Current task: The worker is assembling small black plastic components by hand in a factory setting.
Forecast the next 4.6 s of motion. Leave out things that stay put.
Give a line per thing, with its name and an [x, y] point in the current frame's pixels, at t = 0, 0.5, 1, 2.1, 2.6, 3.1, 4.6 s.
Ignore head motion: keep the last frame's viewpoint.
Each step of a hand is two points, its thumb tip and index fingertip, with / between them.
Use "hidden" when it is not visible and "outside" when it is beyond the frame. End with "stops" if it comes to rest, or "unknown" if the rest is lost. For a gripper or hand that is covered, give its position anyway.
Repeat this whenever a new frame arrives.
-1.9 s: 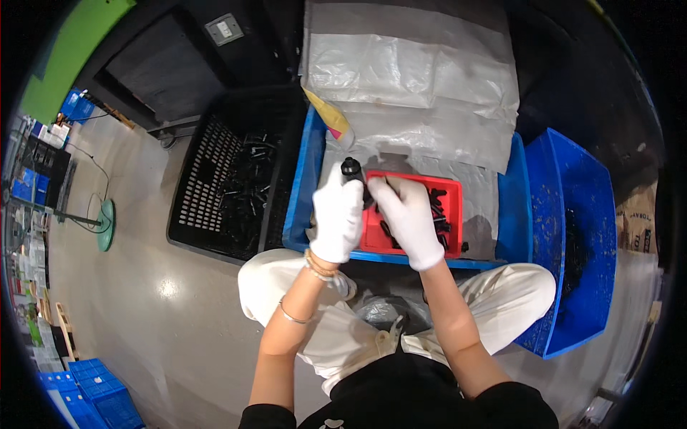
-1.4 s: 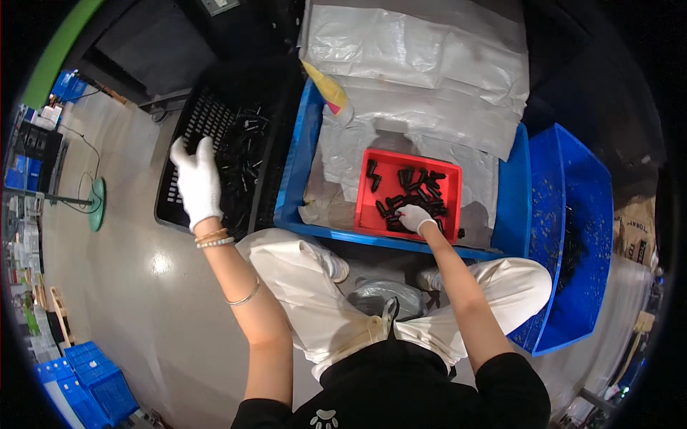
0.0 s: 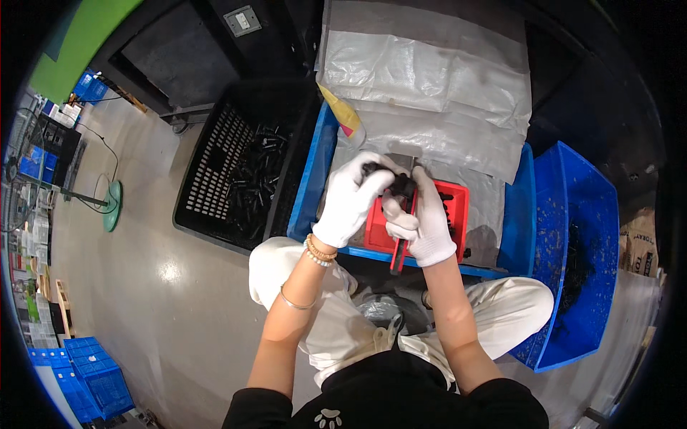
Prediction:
black plastic component: [391, 182] [356, 182] [339, 190] hidden hidden hidden hidden
left hand: [388, 177]/[390, 170] [350, 166]/[355, 161] [325, 175]/[338, 171] [320, 122]/[307, 119] [241, 167]/[211, 175] [302, 170]/[300, 170] [428, 202]/[431, 197]
right hand: [418, 169]/[390, 185] [390, 205]/[387, 185] [372, 215]/[365, 188] [357, 118]/[358, 115] [427, 213]/[429, 208] [420, 207]/[423, 205] [437, 219]/[433, 192]

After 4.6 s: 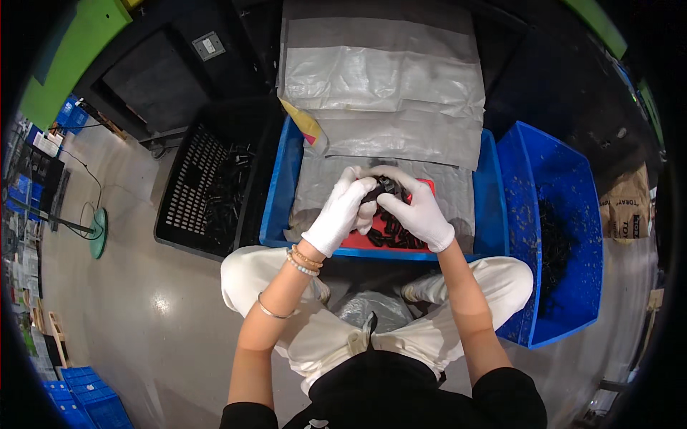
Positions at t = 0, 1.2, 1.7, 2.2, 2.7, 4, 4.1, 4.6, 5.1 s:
red-handled trimming knife: hidden hidden hidden [352, 187] hidden [364, 215] [360, 228] [366, 211] hidden
black plastic component: [384, 190] [310, 188] [305, 185] [307, 181] hidden hidden hidden hidden hidden
black plastic component: hidden hidden hidden hidden hidden [350, 187] [343, 190] [331, 180] [308, 179]
left hand: [371, 182]/[376, 180] [293, 179]/[314, 182] [292, 178]/[311, 180] [304, 177]/[315, 179] [185, 186]/[211, 173] [319, 180]/[314, 167] [342, 189]/[342, 172] [344, 172]/[334, 171] [294, 166]/[312, 173]
right hand: [381, 196]/[375, 172] [338, 203]/[329, 182] [339, 208]/[328, 187] [325, 193]/[329, 192] [377, 235]/[376, 237] [358, 176]/[343, 176] [354, 175]/[338, 188] [352, 185]/[348, 182] [337, 187]/[332, 176]

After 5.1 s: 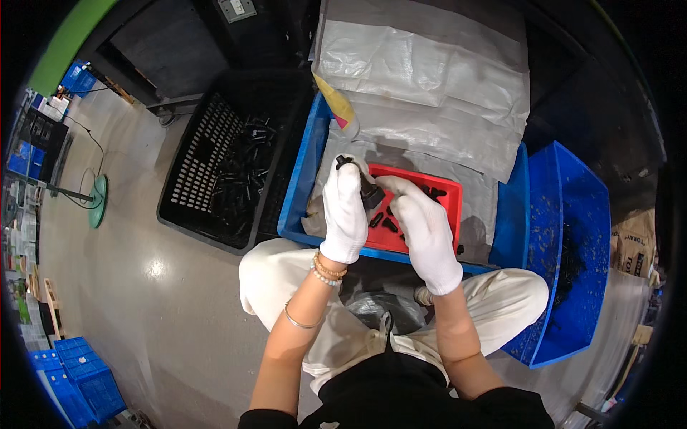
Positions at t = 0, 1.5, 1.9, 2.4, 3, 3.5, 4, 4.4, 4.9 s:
black plastic component: hidden hidden hidden [396, 199] [383, 172] [356, 176] [349, 182] [244, 164] hidden
left hand: [348, 166]/[365, 175] [210, 167]/[232, 150] [249, 160]/[267, 145] [388, 195]/[381, 177] [375, 163]/[395, 177] [344, 161]/[365, 174] [337, 170]/[354, 174] [229, 160]/[264, 148] [212, 158]/[233, 140]
right hand: [399, 201]/[390, 183] [398, 238]/[391, 233] [388, 237]/[386, 230] [403, 189]/[404, 194] [418, 201]/[409, 183] [381, 216]/[379, 188] [369, 219]/[369, 190] [424, 193]/[424, 183] [413, 244]/[410, 242]

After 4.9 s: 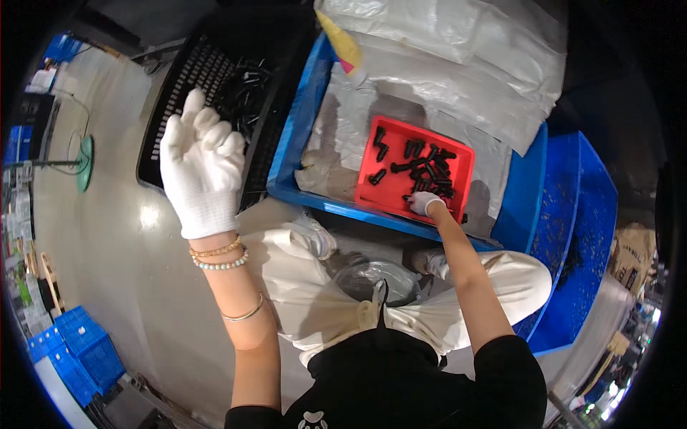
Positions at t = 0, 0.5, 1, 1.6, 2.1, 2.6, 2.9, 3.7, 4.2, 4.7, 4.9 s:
red-handled trimming knife: hidden hidden [446, 213] [440, 227] hidden hidden hidden hidden [427, 147] [415, 170] [410, 178]
black plastic component: hidden hidden [442, 162] [423, 176] [394, 154] [406, 158] [398, 155] [379, 159] [347, 140] hidden hidden
black plastic runner scrap: hidden hidden [414, 201] [415, 222] hidden hidden hidden hidden hidden hidden hidden
left hand: [174, 118]/[200, 93] [266, 91]/[301, 88] [442, 152]/[444, 144] [425, 149]/[430, 147] [392, 132]/[396, 124] [397, 129]/[413, 123] [384, 129]/[399, 131] [370, 145]/[377, 140] [341, 134]/[345, 132] [176, 120]/[215, 91] [195, 112]/[234, 86]
right hand: [413, 205]/[410, 202] [410, 198]/[410, 200] [462, 147]/[435, 139] [436, 199]/[428, 168] [609, 211]/[611, 219] [472, 186]/[457, 174] [397, 182]/[413, 150] [410, 203]/[411, 170] [408, 141]/[408, 144] [388, 183]/[383, 175] [373, 173]/[371, 174]

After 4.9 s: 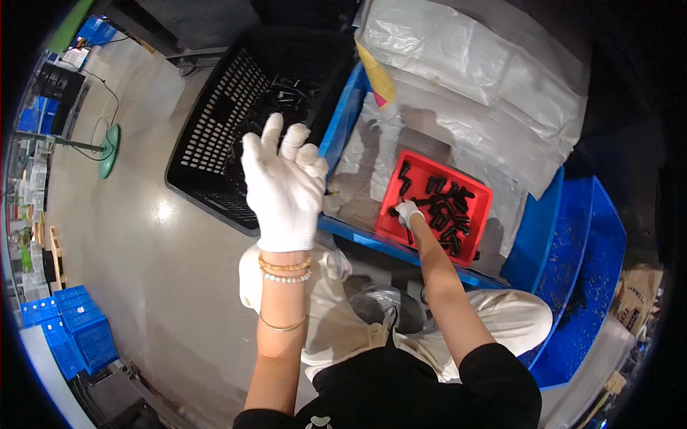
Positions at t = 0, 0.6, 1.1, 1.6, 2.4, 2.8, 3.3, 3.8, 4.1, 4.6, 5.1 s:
red-handled trimming knife: [433, 218] [420, 234] [457, 297] hidden hidden hidden [464, 243] hidden hidden hidden hidden
black plastic component: [394, 211] [419, 200] [469, 264] [473, 292] [462, 279] [468, 282] [471, 273] hidden hidden hidden hidden
black plastic component: [477, 255] [477, 255] [477, 255] [477, 255] [477, 255] [477, 255] [477, 255] [477, 255] [477, 255] [483, 238] [494, 206]
left hand: [245, 137]/[282, 115] [360, 161]/[366, 149] [450, 221]/[440, 216] [446, 248]/[432, 221] [439, 232]/[430, 213] [446, 235]/[434, 219] [448, 232]/[443, 221] [211, 146]/[239, 128] [276, 143]/[292, 128] [333, 153]/[342, 147] [433, 199]/[436, 182]
right hand: [396, 204]/[393, 205] [428, 193]/[423, 174] [469, 254]/[461, 230] [444, 278]/[455, 248] [438, 272]/[447, 244] [438, 271]/[445, 244] [445, 236]/[440, 243] [477, 224]/[477, 224] [481, 227]/[486, 225] [490, 223]/[494, 226] [505, 199]/[483, 205]

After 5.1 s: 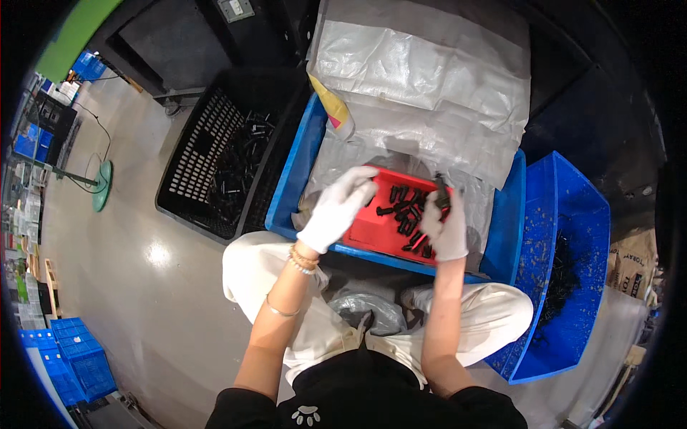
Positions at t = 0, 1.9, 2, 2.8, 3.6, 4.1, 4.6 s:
black plastic component: hidden hidden hidden [398, 218] [363, 208] [343, 202] [352, 206]
left hand: [372, 190]/[377, 177] [216, 182]/[237, 164] [220, 181]/[242, 162] [385, 243]/[389, 213] [346, 195]/[372, 204] [337, 198]/[360, 204] [345, 195]/[363, 201]
right hand: [458, 189]/[437, 197] [390, 202]/[392, 201] [389, 201]/[392, 200] [393, 231]/[398, 210] [381, 239]/[385, 222] [374, 246]/[375, 226] [371, 243]/[375, 217]

